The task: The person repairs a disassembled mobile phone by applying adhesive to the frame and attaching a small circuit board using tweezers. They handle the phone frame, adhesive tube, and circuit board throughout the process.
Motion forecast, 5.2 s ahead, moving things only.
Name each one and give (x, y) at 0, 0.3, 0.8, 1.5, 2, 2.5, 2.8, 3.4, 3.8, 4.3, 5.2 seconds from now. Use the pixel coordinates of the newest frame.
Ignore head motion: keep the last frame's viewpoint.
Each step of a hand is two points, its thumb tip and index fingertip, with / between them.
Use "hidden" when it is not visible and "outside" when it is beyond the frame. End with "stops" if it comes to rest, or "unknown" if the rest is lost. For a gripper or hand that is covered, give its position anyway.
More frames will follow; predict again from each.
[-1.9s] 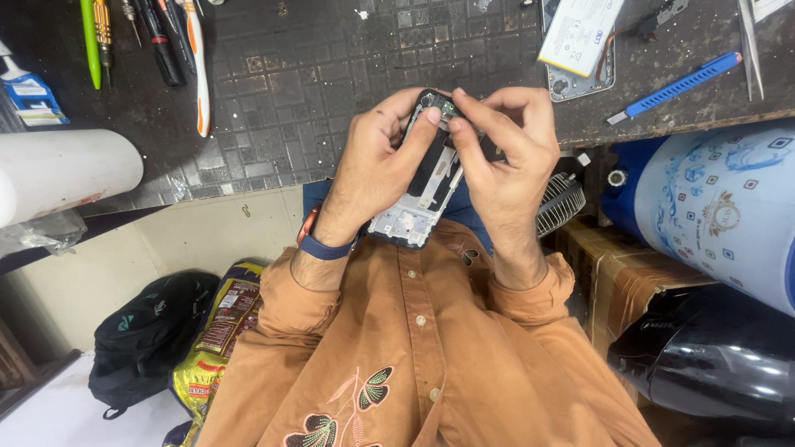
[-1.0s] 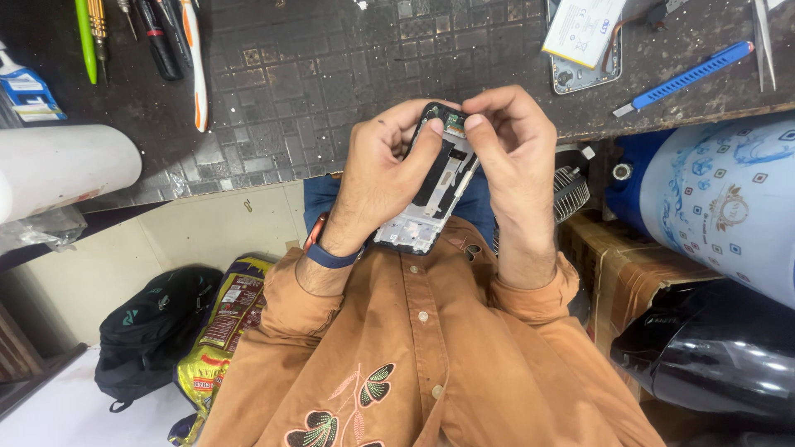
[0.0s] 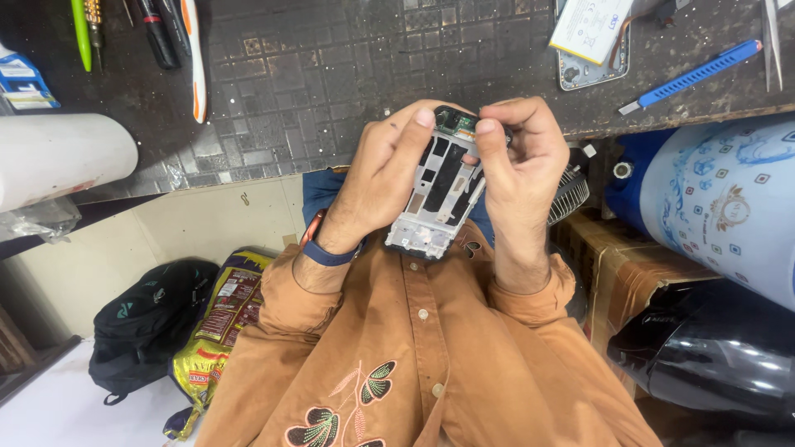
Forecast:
silver phone frame: (445, 184) (442, 187) (458, 202) (472, 218) (455, 198) (467, 196) (458, 204) (441, 187) (419, 124) (408, 83) (409, 93)
left hand: (432, 114)/(462, 123) (447, 126)/(456, 133) (454, 161)/(454, 159) (460, 258)/(454, 226) (454, 236)/(445, 225) (464, 199)/(460, 152) (450, 185)/(456, 136) (414, 124)/(414, 113) (354, 99)/(342, 80) (367, 122)/(332, 82) (380, 130)/(339, 89)
right hand: (482, 119)/(489, 116) (477, 127)/(487, 125) (485, 161)/(496, 148) (485, 255)/(505, 227) (464, 249)/(493, 229) (493, 194)/(513, 181) (498, 162)/(508, 158) (485, 184)/(477, 143) (484, 167)/(491, 134) (496, 112)/(520, 69) (494, 106)/(500, 81)

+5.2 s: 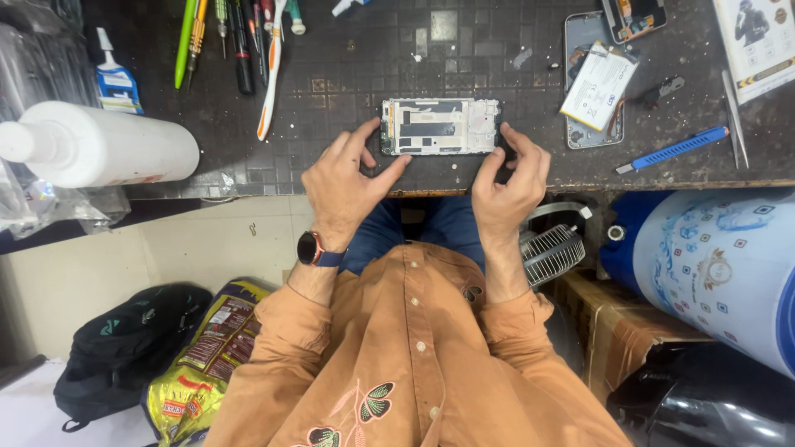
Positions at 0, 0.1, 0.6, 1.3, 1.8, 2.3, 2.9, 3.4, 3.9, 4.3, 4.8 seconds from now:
left hand: (405, 158)/(376, 120) (405, 156)/(377, 120) (405, 158)/(376, 123) (398, 159)/(381, 132) (392, 157)/(383, 125) (384, 156)/(383, 128) (372, 161)/(375, 140) (471, 303)/(498, 253) (417, 307)/(447, 227) (465, 264)/(468, 232) (439, 311)/(502, 335)
right hand: (502, 149)/(509, 129) (501, 148)/(508, 130) (510, 151)/(515, 127) (498, 156)/(507, 133) (487, 157)/(498, 134) (487, 159)/(509, 138) (492, 162)/(515, 145) (489, 246)/(472, 189) (533, 219)/(541, 152) (485, 254)/(484, 237) (412, 229)/(410, 223)

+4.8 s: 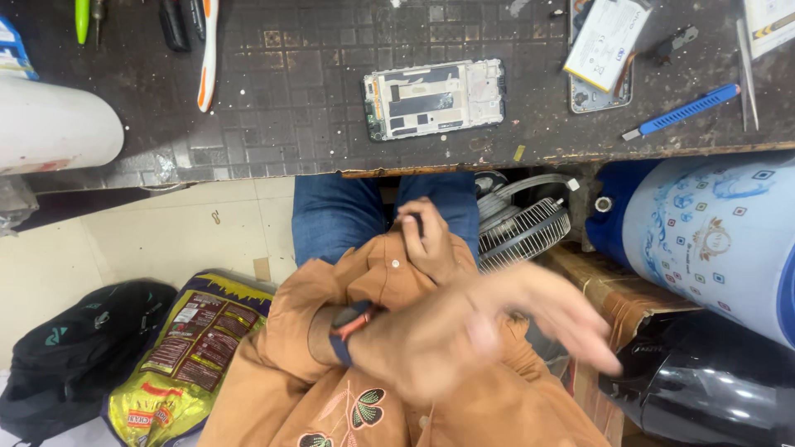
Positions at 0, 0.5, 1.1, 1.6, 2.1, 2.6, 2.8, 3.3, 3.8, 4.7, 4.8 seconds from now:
white phone battery: (606, 42) (606, 42) (606, 42) (606, 42) (606, 42) (606, 42) (612, 40) (603, 44) (627, 41) (683, 51) (659, 49)
left hand: (462, 320)/(528, 338) outside outside outside (414, 150)/(383, 59) (401, 145)/(381, 68) stops
right hand: (405, 213)/(403, 207) (396, 207)/(393, 196) (397, 205)/(394, 197) (396, 206)/(393, 197) (397, 205)/(392, 198) (569, 87)/(618, 74) (560, 68)/(628, 46) (564, 81)/(616, 55) (613, 78)/(625, 59) (693, 67)/(688, 48) (677, 61)/(677, 39)

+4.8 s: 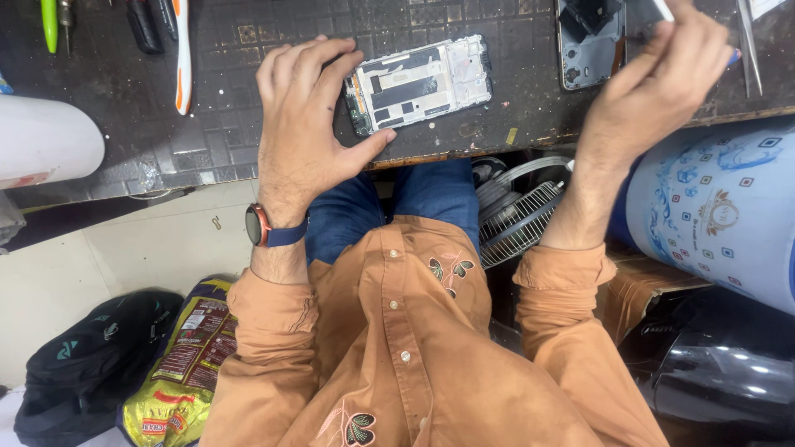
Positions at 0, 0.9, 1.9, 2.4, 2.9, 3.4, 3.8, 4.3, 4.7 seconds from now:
white phone battery: (652, 12) (592, 22) stops
black plastic phone part: hidden hidden hidden (690, 8) (555, 73) (557, 81) (544, 91) (516, 48) (676, 25)
left hand: (389, 138)/(357, 60) (395, 137)/(360, 60) (388, 138)/(354, 64) (392, 140)/(361, 61) (381, 145)/(354, 57) (372, 139)/(343, 61) (359, 118)/(342, 59) (360, 110)/(343, 58) (361, 109)/(344, 58)
right hand: (673, 25)/(672, 0) (683, 23)/(688, 13) outside outside (570, 53)/(578, 43) (558, 88)/(579, 52) (545, 87)/(561, 80) (522, 69)/(532, 70) (677, 27)/(691, 32)

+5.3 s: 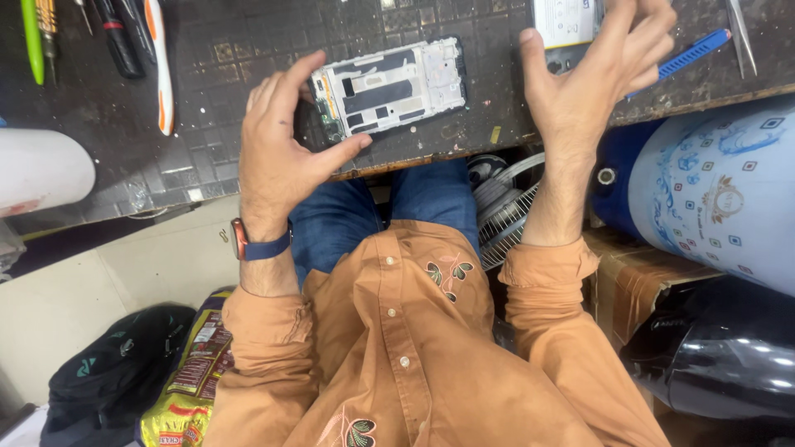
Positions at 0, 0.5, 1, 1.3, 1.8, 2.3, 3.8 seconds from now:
left hand: (366, 141)/(320, 54) (367, 140)/(321, 54) (360, 132)/(313, 52) (355, 132)/(322, 73) (356, 131)/(325, 76) (357, 131)/(326, 78) (474, 109)/(470, 91)

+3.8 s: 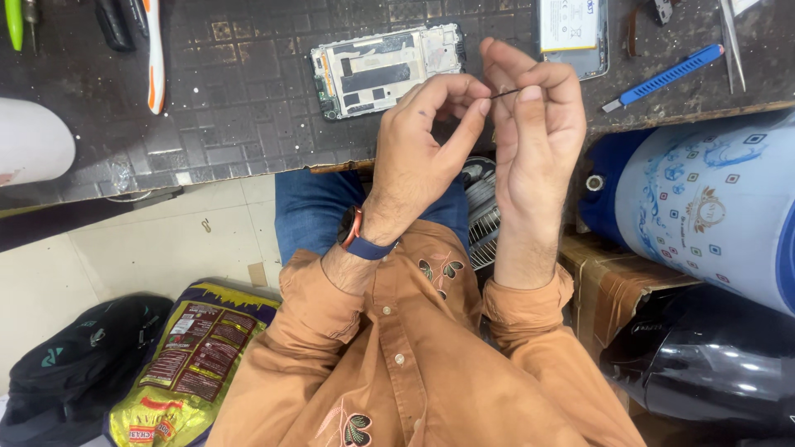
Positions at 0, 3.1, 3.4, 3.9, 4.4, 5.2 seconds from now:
blue and white adhesive tube: hidden outside (531, 49) (525, 120) (519, 35) outside
small thin black circuit strip: (504, 93) (320, 93) (318, 90) (278, 73) (314, 86) (374, 93)
left hand: (483, 107)/(480, 89) (324, 105)/(314, 102) (322, 104)/(317, 99) (279, 96)/(288, 94) (313, 112)/(326, 117) (369, 115)/(384, 122)
right hand: (529, 86)/(525, 81) outside (508, 52)/(560, 25) (511, 128)/(544, 113) (526, 78)/(533, 71) (384, 102)/(384, 85)

